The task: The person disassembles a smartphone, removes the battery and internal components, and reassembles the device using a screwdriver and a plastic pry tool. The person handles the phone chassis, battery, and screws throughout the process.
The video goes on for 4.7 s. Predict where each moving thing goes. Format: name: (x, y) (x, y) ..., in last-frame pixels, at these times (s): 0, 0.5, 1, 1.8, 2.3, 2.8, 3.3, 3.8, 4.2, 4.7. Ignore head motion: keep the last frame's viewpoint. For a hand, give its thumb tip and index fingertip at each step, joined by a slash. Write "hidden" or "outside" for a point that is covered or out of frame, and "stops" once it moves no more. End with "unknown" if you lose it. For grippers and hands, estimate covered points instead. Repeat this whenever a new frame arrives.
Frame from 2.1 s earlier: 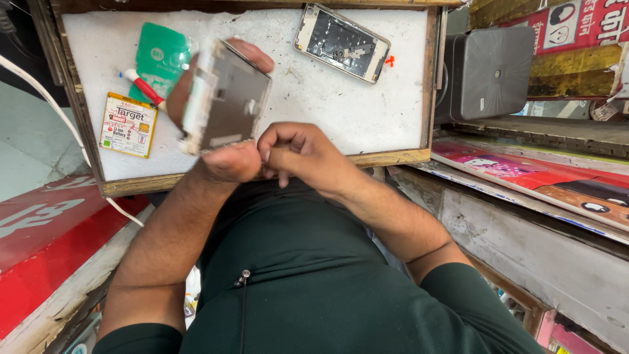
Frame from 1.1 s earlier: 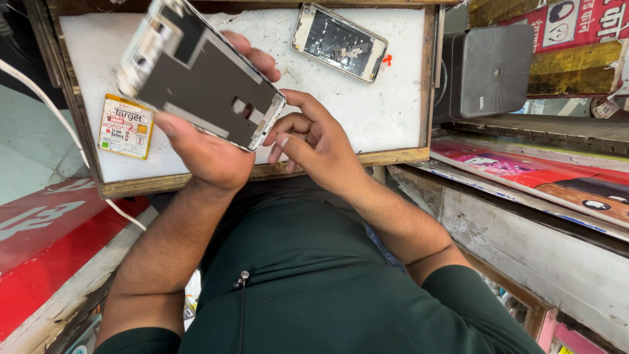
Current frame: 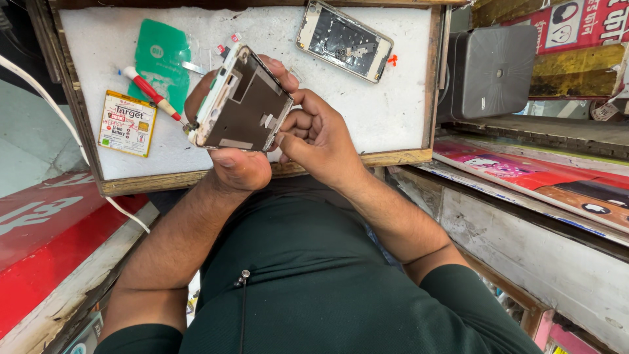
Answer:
smartphone chassis with dark inner panel: (246, 100) (247, 97) (249, 91) (243, 69) (219, 54) (235, 62) (225, 58) (247, 65) (270, 68) (256, 71)
left hand: (225, 163)/(249, 68) (222, 156)/(230, 63) (228, 136)/(244, 46) (214, 108)/(253, 28) (163, 76)/(231, 13) (191, 94)/(257, 28) (173, 73)/(246, 28) (195, 66)/(257, 32) (247, 80)/(265, 35) (227, 83)/(252, 41)
right hand: (286, 133)/(278, 104) (287, 123)/(277, 102) (283, 98)/(269, 91) (275, 92)/(262, 76) (289, 94)/(270, 86) (297, 103)/(279, 95) (297, 97)/(283, 83) (293, 98)/(292, 101) (297, 104)/(293, 87) (307, 106)/(297, 95)

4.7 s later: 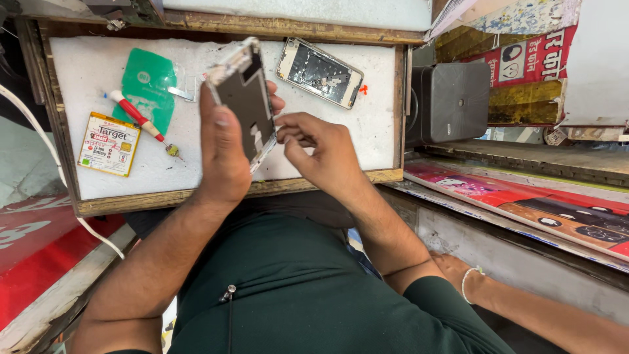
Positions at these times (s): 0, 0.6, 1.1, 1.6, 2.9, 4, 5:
smartphone chassis with dark inner panel: (246, 103) (250, 132) (265, 129) (264, 133) (269, 146) (268, 130) (230, 128)
left hand: (221, 115)/(243, 78) (216, 128)/(256, 96) (247, 140)/(268, 102) (238, 138)/(270, 104) (227, 134)/(288, 115) (245, 128)/(281, 106) (182, 107)/(253, 102)
right hand: (291, 135)/(282, 124) (293, 110)/(291, 75) (293, 93)/(287, 80) (294, 94)/(287, 83) (316, 91)/(299, 99) (300, 91)/(298, 83) (372, 116)/(367, 123)

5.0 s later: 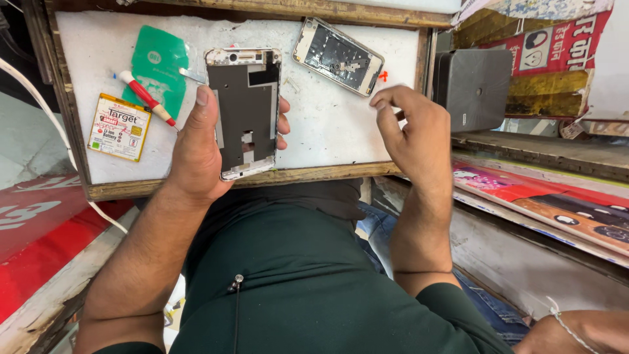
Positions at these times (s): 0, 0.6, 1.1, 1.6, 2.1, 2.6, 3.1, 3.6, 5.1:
smartphone chassis with dark inner panel: (246, 112) (273, 125) (230, 73) (229, 82) (233, 87) (237, 88) (238, 88) (231, 82) (249, 72)
left hand: (198, 89)/(269, 86) (214, 105)/(283, 103) (289, 114)/(287, 92) (290, 121)/(286, 102) (294, 121)/(289, 104) (295, 122)/(291, 105) (291, 122)/(289, 104) (277, 111)/(271, 102) (278, 131)/(272, 117)
right hand: (391, 104)/(386, 111) (313, 92)/(308, 71) (301, 89)/(306, 85) (313, 84)/(305, 74) (317, 82)/(307, 78) (327, 78)/(308, 84) (317, 90)/(308, 78) (349, 102)/(349, 101) (301, 105)/(305, 101)

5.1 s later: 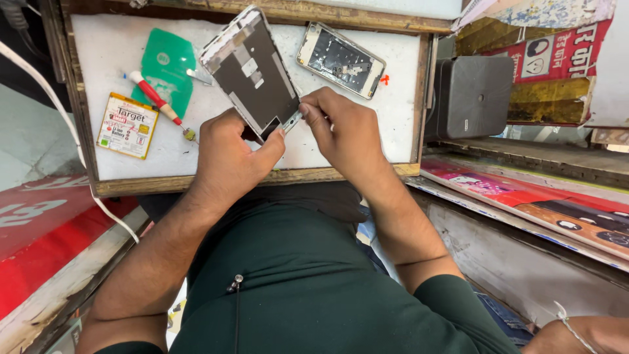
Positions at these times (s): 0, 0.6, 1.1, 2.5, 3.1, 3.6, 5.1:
smartphone chassis with dark inner panel: (253, 75) (243, 72) (263, 78) (293, 68) (292, 69) (292, 66) (291, 64)
left hand: (280, 132)/(274, 119) (280, 124)/(273, 117) (280, 137)/(277, 125) (272, 121)/(266, 99) (272, 118)/(266, 98) stops
right hand: (303, 108)/(307, 104) (304, 102)/(311, 103) (339, 102)/(343, 74) (309, 99)/(309, 72) (300, 107)/(303, 76) (298, 118)/(304, 74) (302, 110)/(296, 84)

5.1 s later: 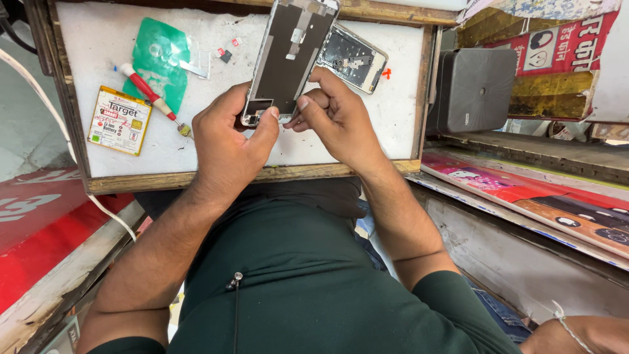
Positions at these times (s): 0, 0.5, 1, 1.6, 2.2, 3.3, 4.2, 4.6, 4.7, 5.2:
smartphone chassis with dark inner panel: (290, 56) (288, 55) (287, 53) (281, 52) (280, 47) (279, 52) (291, 104) (275, 121) (274, 121) (290, 114)
left hand: (272, 111)/(266, 88) (271, 109)/(265, 86) (269, 106)/(262, 83) (266, 105)/(261, 82) (264, 103)/(258, 78) (263, 107)/(263, 84) (235, 105)/(246, 84) (226, 103)/(239, 99) (225, 104)/(238, 100) (242, 124)/(243, 102)
right hand: (301, 104)/(295, 76) (299, 103)/(292, 76) (293, 108)/(290, 74) (287, 116)/(285, 74) (292, 112)/(283, 86) (334, 51)/(342, 21) (375, 46)/(351, 72) (375, 102)/(358, 109) (389, 101)/(371, 112) (337, 118)/(326, 97)

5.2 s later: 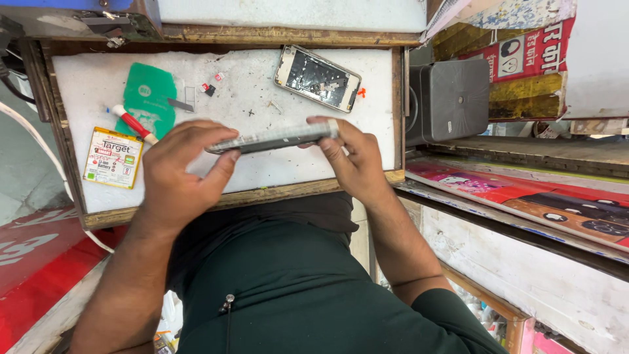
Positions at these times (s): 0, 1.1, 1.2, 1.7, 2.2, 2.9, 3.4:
smartphone chassis with dark inner panel: (273, 139) (243, 131) (242, 130) (240, 132) (234, 138) (222, 140) (225, 134)
left hand: (229, 151)/(228, 132) (209, 129)/(193, 90) (208, 126)/(191, 88) (213, 116)/(204, 85) (211, 114)/(203, 86) (202, 111)/(196, 85) (214, 104)/(199, 79)
right hand: (318, 138)/(306, 120) (300, 121)/(291, 112) (298, 120)/(289, 116) (279, 131)/(278, 126) (271, 146)/(269, 138) (265, 156)/(257, 138) (266, 155)/(256, 137)

